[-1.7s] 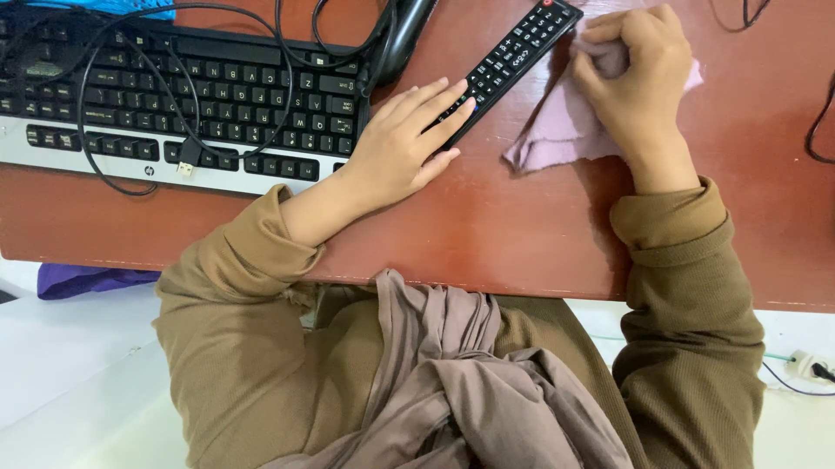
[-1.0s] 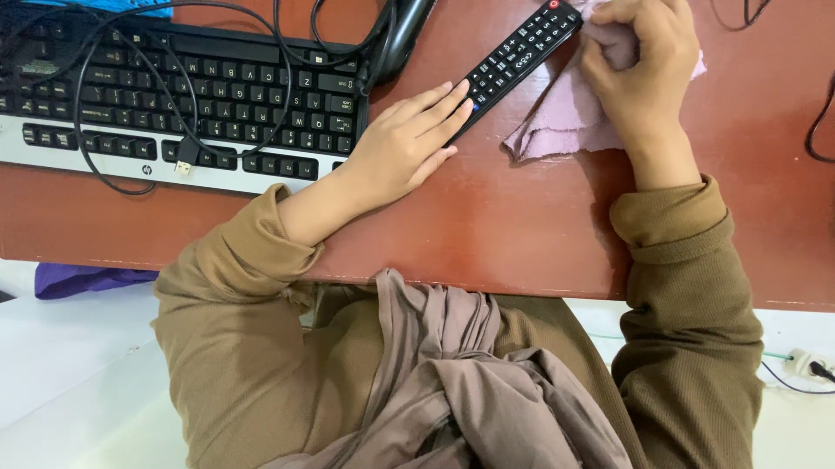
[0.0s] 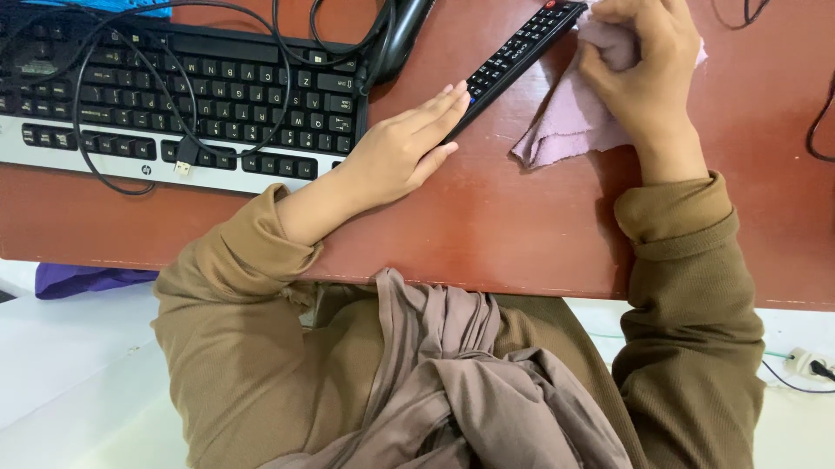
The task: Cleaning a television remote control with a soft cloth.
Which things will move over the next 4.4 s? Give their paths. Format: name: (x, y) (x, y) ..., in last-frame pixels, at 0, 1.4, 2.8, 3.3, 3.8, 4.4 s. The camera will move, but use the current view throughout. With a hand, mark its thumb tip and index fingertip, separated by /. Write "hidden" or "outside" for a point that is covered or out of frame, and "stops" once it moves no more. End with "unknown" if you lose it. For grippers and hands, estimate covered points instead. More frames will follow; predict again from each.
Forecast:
black TV remote control: (505, 69) (505, 77) (511, 72) (516, 78) (527, 82) (498, 92)
pink cleaning cloth: (596, 95) (595, 95) (536, 165) (585, 112) (590, 106) (556, 133)
left hand: (452, 148)/(466, 97) (449, 144)/(469, 96) (446, 158)/(466, 109) (453, 166)/(469, 132) (429, 138)/(471, 123) (456, 153)/(470, 100)
right hand: (608, 56)/(609, 24) (609, 55)/(614, 27) (485, 143)/(476, 134) (580, 69)/(571, 55) (588, 61)/(580, 46) (535, 90)/(530, 79)

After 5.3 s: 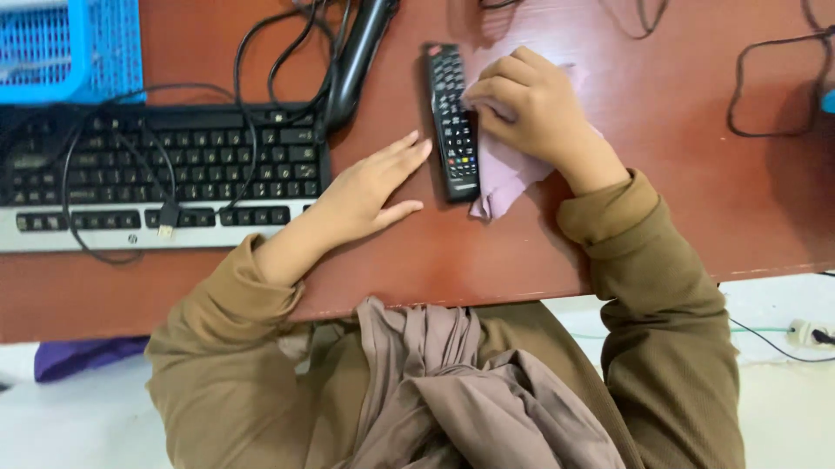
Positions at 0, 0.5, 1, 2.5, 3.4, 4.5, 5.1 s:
black TV remote control: (453, 122) (448, 137) (447, 138) (482, 82) (471, 124) (472, 115) (460, 108)
pink cleaning cloth: (522, 146) (533, 174) (529, 111) (531, 128) (510, 181) (556, 122) (538, 115)
left hand: (419, 212)/(427, 139) (430, 220)/(428, 134) (425, 220)/(425, 128) (416, 185)/(434, 139) (429, 191)/(428, 131) (412, 153)/(427, 113) (423, 171)/(421, 111)
right hand: (481, 109)/(472, 97) (464, 151)/(469, 138) (513, 43)/(533, 26) (512, 94)/(500, 77) (472, 154)/(453, 136) (553, 62)/(552, 40) (541, 64)/(532, 38)

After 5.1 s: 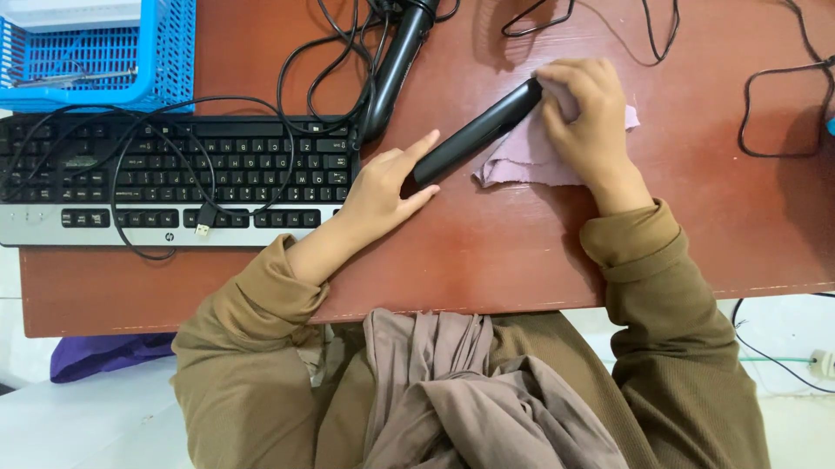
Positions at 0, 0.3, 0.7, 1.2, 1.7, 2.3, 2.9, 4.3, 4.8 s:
black TV remote control: (474, 134) (471, 128) (471, 127) (476, 127) (472, 121) (468, 117) (460, 116) (325, 84) outside
pink cleaning cloth: (548, 143) (507, 178) (521, 156) (486, 206) (473, 220) (474, 221) (457, 218) (563, 104) (563, 104)
left hand: (436, 192)/(437, 135) (434, 192)/(431, 134) (434, 183)/(424, 128) (430, 190)/(433, 136) (417, 181)/(424, 131) (421, 177)/(422, 129) (417, 172)/(422, 134) (181, 144)/(193, 124) unknown
right hand: (552, 96)/(544, 73) (481, 160)/(460, 140) (510, 122)/(494, 101) (456, 184)/(431, 172) (448, 192)/(419, 178) (452, 189)/(427, 170) (442, 186)/(420, 161) (431, 72)/(408, 29) outside

